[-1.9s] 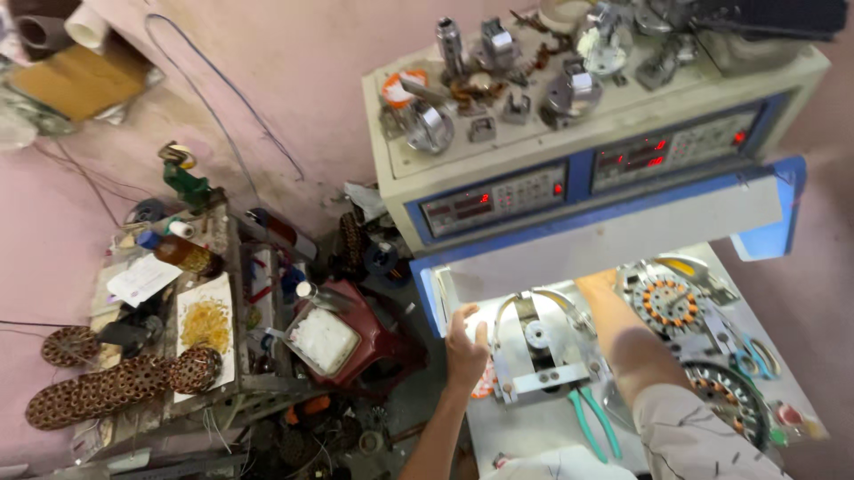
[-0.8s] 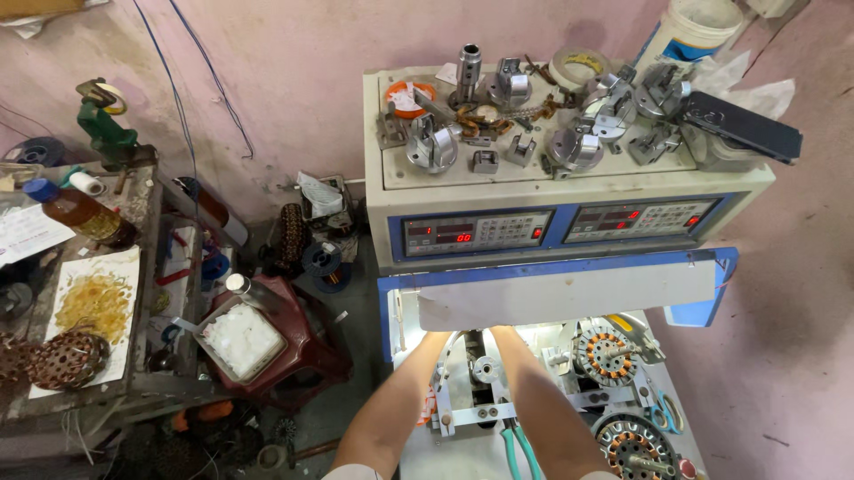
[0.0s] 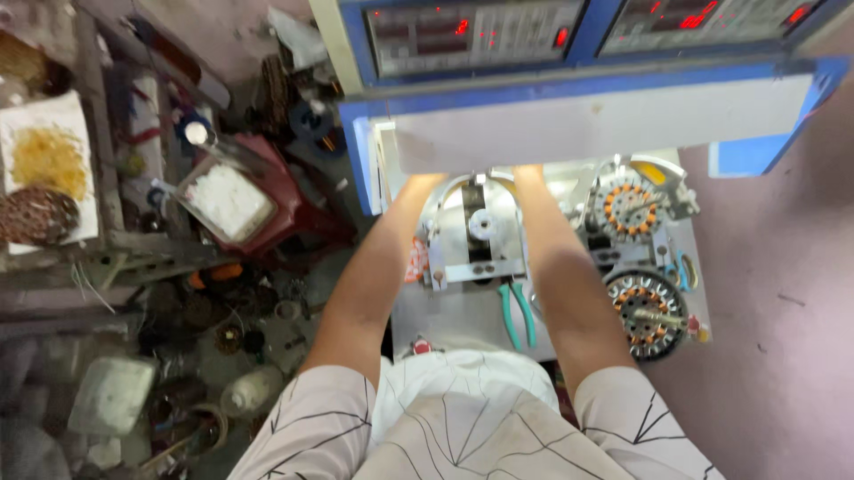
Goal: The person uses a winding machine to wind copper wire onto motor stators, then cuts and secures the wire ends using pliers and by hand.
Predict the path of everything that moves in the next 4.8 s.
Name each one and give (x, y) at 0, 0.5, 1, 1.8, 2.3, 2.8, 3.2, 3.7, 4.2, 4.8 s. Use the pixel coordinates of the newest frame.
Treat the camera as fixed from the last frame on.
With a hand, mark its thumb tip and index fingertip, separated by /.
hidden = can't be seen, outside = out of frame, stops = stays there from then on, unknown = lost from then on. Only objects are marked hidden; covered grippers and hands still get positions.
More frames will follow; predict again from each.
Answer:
left hand: (462, 165)/(460, 158) (449, 189)/(448, 183) (466, 170)/(465, 165) (471, 177)/(471, 170) (470, 177)/(470, 170) (469, 178)/(469, 169) (469, 178)/(469, 168) (468, 177)/(467, 166) (465, 176)/(465, 164) (461, 156)/(460, 143)
right hand: (496, 175)/(501, 173) (496, 200)/(500, 197) (494, 207)/(498, 203) (477, 170)/(481, 166) (480, 173)/(485, 168) stops

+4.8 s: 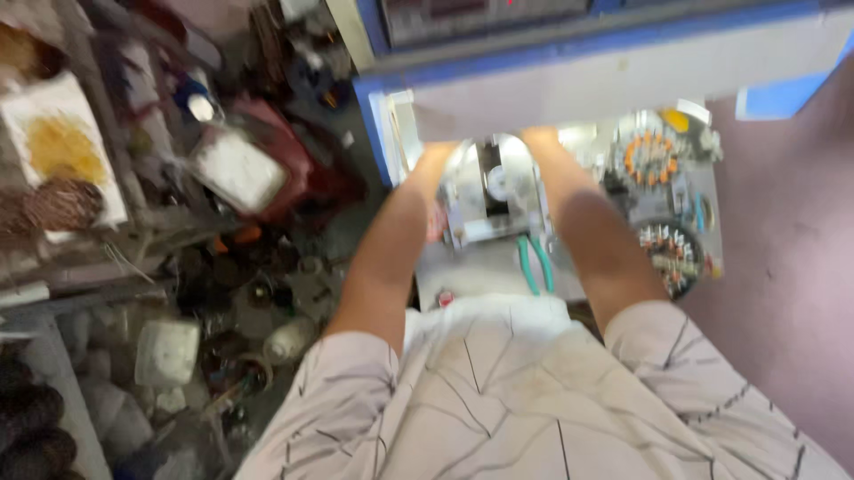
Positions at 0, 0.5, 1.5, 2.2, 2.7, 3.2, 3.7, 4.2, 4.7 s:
orange cup of white plastic pieces: (435, 221) (435, 221) (435, 221) (435, 221) (435, 221) (435, 221) (435, 221) (434, 249) (415, 215)
left hand: (470, 109)/(468, 93) (483, 118)/(482, 101) (481, 101)/(481, 81) (477, 106)/(475, 87) (475, 107)/(473, 87) (478, 111)/(473, 89) (438, 220)/(435, 197) (439, 274)/(420, 227) (427, 234)/(390, 197)
right hand: (494, 129)/(501, 120) (508, 135)/(520, 127) (524, 112)/(522, 98) (525, 99)/(524, 93) (527, 93)/(526, 90) (513, 108)/(513, 107) (527, 187)/(528, 189) (489, 303)/(494, 294) (489, 304)/(495, 294)

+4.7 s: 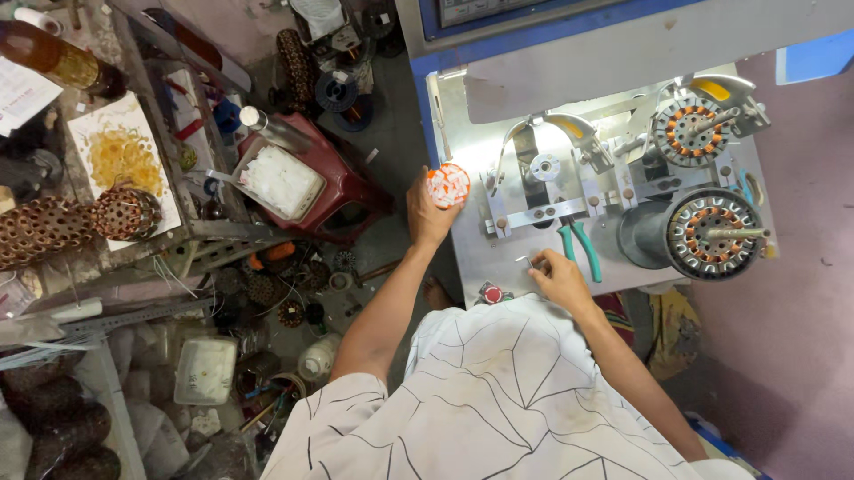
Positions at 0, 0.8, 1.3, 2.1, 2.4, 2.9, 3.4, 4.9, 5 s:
copper-wound stator with steel shaft: (714, 233) (714, 233) (714, 233) (714, 233) (710, 251) (579, 246) (558, 242) (530, 166) (530, 165)
orange cup of white plastic pieces: (448, 185) (373, 176) outside hidden hidden hidden hidden hidden hidden
left hand: (462, 204)/(423, 168) (394, 189)/(334, 160) outside (608, 194)/(602, 165) (673, 297)/(680, 264) (612, 275)/(584, 231) (562, 258)/(548, 222) (524, 174)/(511, 177) (525, 173)/(512, 174)
right hand: (530, 272)/(536, 262) (523, 255)/(537, 252) (529, 254)/(539, 253) (798, 263)/(833, 255) (781, 248)/(791, 239) (641, 282)/(644, 269) (615, 269)/(650, 232) (548, 167)/(558, 135) (548, 167)/(559, 135)

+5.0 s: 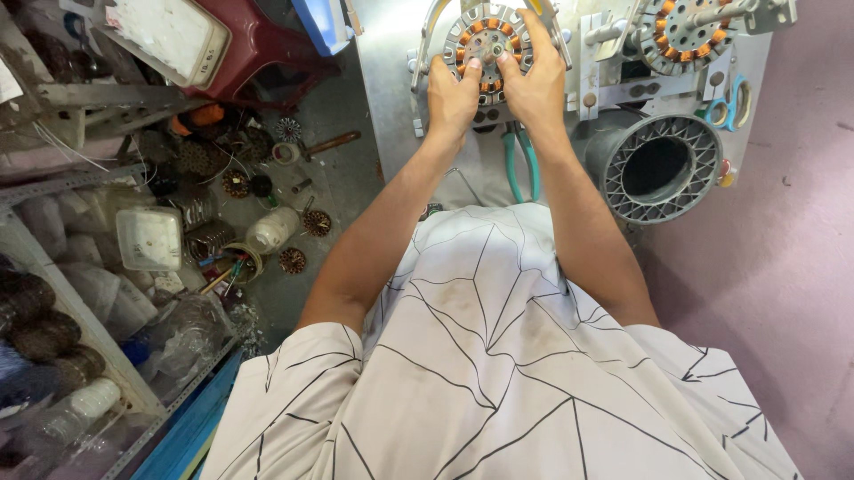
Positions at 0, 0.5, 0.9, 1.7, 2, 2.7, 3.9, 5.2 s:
copper-wound stator with steel shaft: (490, 49) (496, 46) (508, 49) (498, 58) (498, 61) (498, 54) (496, 53) (495, 47)
metal hex key: (466, 184) (466, 184) (461, 147) (524, 132) (521, 121) (528, 106) (520, 107) (539, 126)
left hand: (477, 62)/(463, 62) (484, 57)/(472, 54) (451, 136)/(447, 133) (497, 105)/(503, 102) (498, 92)/(498, 85) (500, 90)/(497, 81) (495, 91)/(490, 80) (507, 75)/(485, 66)
right hand: (504, 57)/(524, 11) (514, 58)/(545, 10) (470, 180)/(466, 170) (540, 160)/(547, 152) (525, 156)/(531, 144) (532, 140)/(538, 128) (528, 141)/(532, 133) (545, 152)/(548, 143)

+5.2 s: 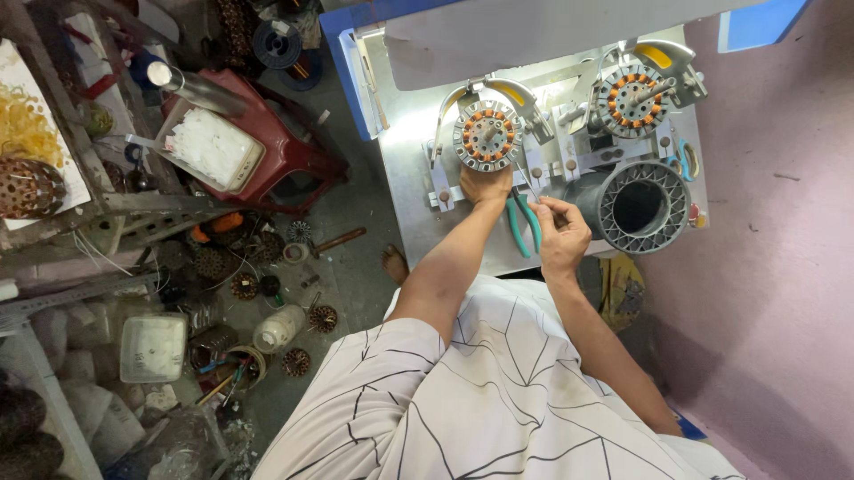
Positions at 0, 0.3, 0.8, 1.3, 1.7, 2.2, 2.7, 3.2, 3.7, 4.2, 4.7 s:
copper-wound stator with steel shaft: (487, 136) (495, 139) (485, 143) (510, 140) (509, 134) (506, 139) (488, 138) stops
metal hex key: (528, 195) (533, 174) (537, 161) (534, 164) (538, 161) (543, 163) (507, 195) (498, 191) (514, 190) (496, 198) (513, 184)
left hand: (498, 157)/(479, 152) (498, 162)/(479, 150) (496, 169)/(492, 161) (519, 190)/(473, 148) (538, 162)/(480, 112) (537, 165)/(477, 115) (498, 167)/(502, 167) (494, 159)/(498, 158) stops
right hand: (542, 207)/(543, 200) (549, 193)/(552, 186) (554, 179)/(555, 170) (560, 165)/(557, 159) (563, 160)/(560, 164) (560, 154)/(556, 161) (524, 196)/(516, 204) (509, 196)/(502, 207) (523, 183)/(528, 191) (507, 193)/(504, 204) (522, 182)/(527, 189)

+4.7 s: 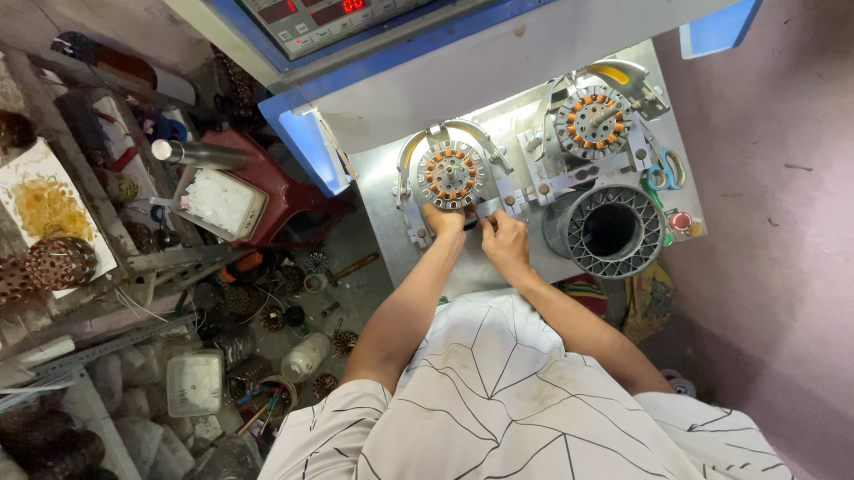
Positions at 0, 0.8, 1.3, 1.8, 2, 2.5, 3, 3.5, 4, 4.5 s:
metal hex key: (479, 217) (476, 262) stops
left hand: (457, 195)/(461, 194) (479, 208)/(418, 175) (479, 208)/(419, 175) (480, 209)/(418, 177) (481, 209)/(420, 178) (475, 216)/(410, 185) (440, 299)/(427, 293) (442, 311)/(426, 296) (436, 310)/(423, 295) (481, 199)/(434, 165)
right hand: (482, 218)/(489, 223) (476, 225)/(488, 221) (455, 182)/(461, 165) (454, 174)/(461, 156) (467, 160)/(464, 153) (456, 194)/(464, 164) (464, 229)/(459, 204) (464, 222)/(471, 202) (468, 218)/(474, 193) (451, 180)/(454, 161)

